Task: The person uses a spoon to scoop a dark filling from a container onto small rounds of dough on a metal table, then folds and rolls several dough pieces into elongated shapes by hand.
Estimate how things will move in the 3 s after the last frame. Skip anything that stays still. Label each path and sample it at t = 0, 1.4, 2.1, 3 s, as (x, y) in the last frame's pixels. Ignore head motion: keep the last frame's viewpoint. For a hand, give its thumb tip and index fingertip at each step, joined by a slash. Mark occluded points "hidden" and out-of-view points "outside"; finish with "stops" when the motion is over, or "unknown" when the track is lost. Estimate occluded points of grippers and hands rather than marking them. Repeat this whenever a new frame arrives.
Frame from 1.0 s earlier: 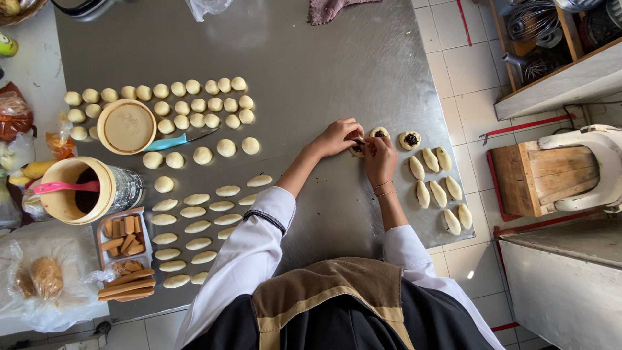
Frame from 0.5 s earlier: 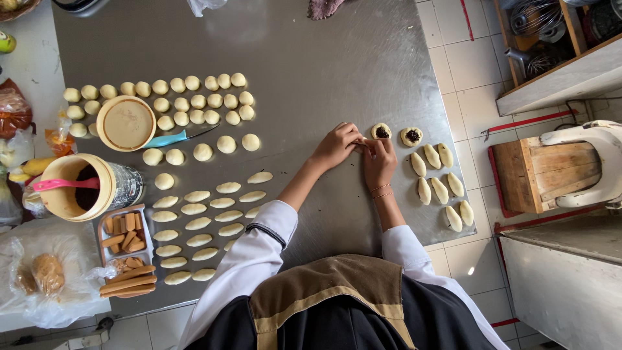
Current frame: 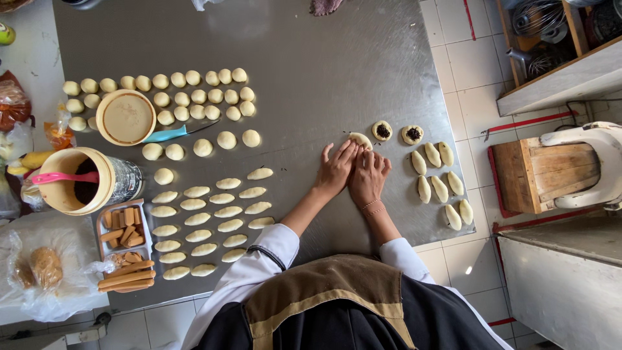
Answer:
filled dough piece: (361, 141) (346, 151) (428, 205) (431, 220)
left hand: (351, 160)/(357, 146) (340, 156)/(349, 134) (327, 156)/(329, 142) (378, 127)/(376, 119)
right hand: (357, 163)/(361, 147) (351, 166)/(366, 137) (422, 208)/(429, 200) (384, 134)/(388, 132)

